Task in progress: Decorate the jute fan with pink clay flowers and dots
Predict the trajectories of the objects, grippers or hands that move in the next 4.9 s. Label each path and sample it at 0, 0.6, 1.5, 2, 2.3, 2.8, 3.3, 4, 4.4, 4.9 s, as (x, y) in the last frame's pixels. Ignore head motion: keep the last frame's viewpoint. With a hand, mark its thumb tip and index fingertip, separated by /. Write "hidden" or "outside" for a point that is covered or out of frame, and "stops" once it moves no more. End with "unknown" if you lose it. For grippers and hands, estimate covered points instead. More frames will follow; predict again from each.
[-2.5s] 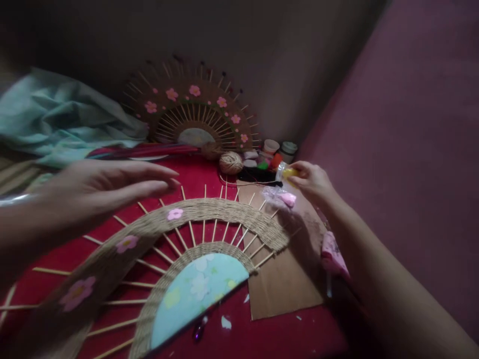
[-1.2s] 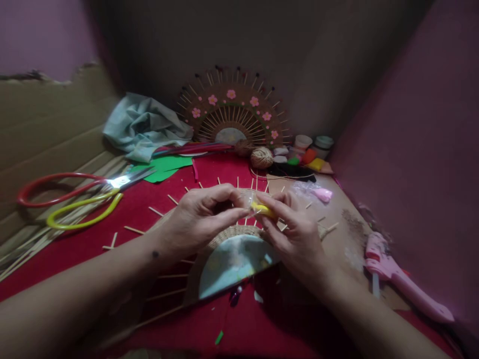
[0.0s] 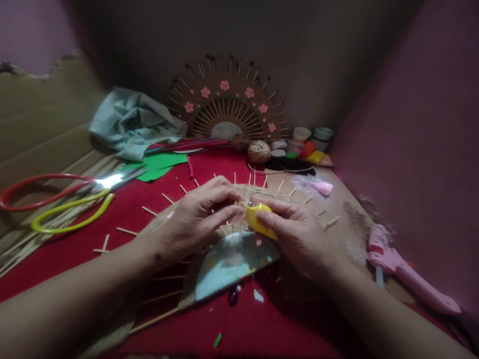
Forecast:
yellow clay packet: (260, 219) (264, 212) (265, 208) (258, 216) (259, 216) (258, 216) (252, 224) (282, 242) (309, 267) (302, 270)
small yellow clay ball: hidden (225, 186) (201, 161) (192, 159) (186, 157) (189, 161) hidden hidden hidden (172, 175)
left hand: (241, 207)/(244, 209) (229, 185)/(226, 194) (203, 164)/(202, 157) (192, 148)/(187, 162) (190, 150)/(198, 159) (192, 155)/(203, 157) (204, 173)/(212, 170) (209, 176)/(212, 177) (206, 170)/(205, 174) (185, 173)/(182, 168)
right hand: (255, 213)/(244, 198) (259, 206)/(251, 194) (262, 203)/(259, 193) (259, 211)/(258, 198) (257, 211)/(255, 199) (256, 212)/(254, 201) (253, 223)/(248, 209) (292, 241)/(272, 228) (320, 265)/(292, 241) (285, 226)/(268, 220)

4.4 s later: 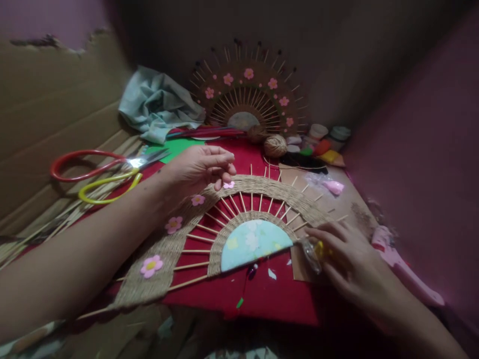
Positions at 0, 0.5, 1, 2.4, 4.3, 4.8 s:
left hand: (233, 161)/(234, 164) (211, 161)/(209, 156) (208, 154)/(203, 154) (219, 173)/(226, 174) (216, 172)/(223, 175) unknown
right hand: (329, 254)/(305, 232) (305, 218)/(288, 211) (233, 170)/(228, 170) (242, 180)/(228, 168) (242, 182)/(227, 172) (237, 189)/(228, 178)

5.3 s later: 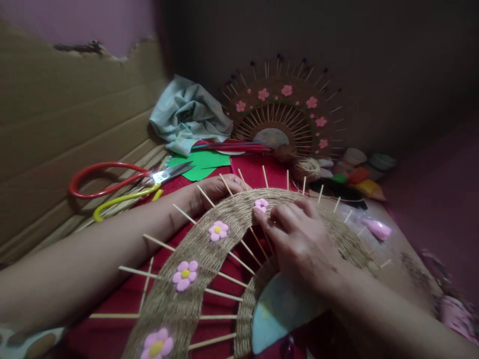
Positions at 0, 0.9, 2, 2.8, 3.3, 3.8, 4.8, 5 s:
small yellow clay ball: hidden hidden (215, 157) hidden hidden (253, 213) stops
right hand: (269, 228)/(256, 211) (277, 217)/(264, 202) (282, 213)/(268, 207) (259, 193)/(256, 195) (255, 209)/(248, 214) (266, 213)/(252, 215) (263, 216)/(250, 216) (259, 210)/(252, 211)

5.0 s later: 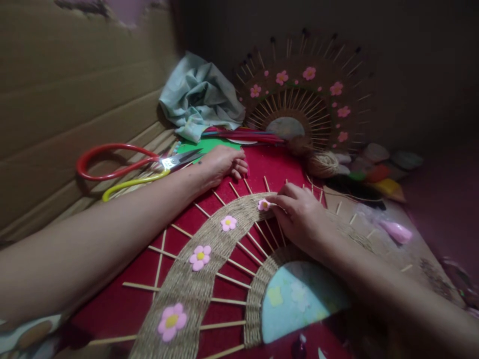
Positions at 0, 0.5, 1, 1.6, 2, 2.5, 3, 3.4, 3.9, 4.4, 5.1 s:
yellow clay packet: hidden hidden hidden (409, 346) (409, 346) (409, 346) (410, 356) (426, 294) (428, 229) (429, 206) (464, 217)
pink clay packet: (395, 231) (395, 231) (395, 231) (395, 231) (395, 231) (395, 231) (395, 231) (395, 231) (395, 231) (395, 231) (413, 232)
left hand: (246, 155)/(247, 160) (246, 156)/(247, 160) (246, 155)/(248, 160) (247, 157)/(248, 161) (246, 157)/(248, 160) (246, 158)/(247, 162) (255, 157)/(258, 159) (360, 246)/(362, 243) (319, 219)/(308, 218) (309, 212)/(297, 212) (275, 175)/(269, 173)
right hand: (272, 203)/(264, 204) (264, 203)/(265, 208) (273, 211)/(263, 212) (291, 206)/(274, 208) (277, 212)/(262, 214) (372, 235)/(341, 214) (394, 354)/(376, 311) (388, 285)/(372, 264) (395, 231)/(399, 233) (407, 205)/(413, 203) (392, 224)/(397, 224)

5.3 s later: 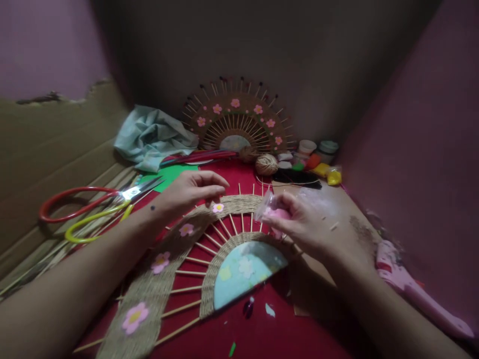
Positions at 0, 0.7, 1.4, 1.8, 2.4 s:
pink clay packet: (275, 214) (262, 233) (263, 232) (265, 236) (266, 243)
left hand: (228, 192)/(228, 190) (249, 223)/(249, 220) (244, 222)/(246, 224) (250, 232)/(252, 236) (254, 233)/(246, 247)
right hand: (262, 215)/(272, 212) (253, 228)/(253, 227) (266, 213)/(266, 220) (264, 217)/(268, 225) (261, 221)/(262, 231)

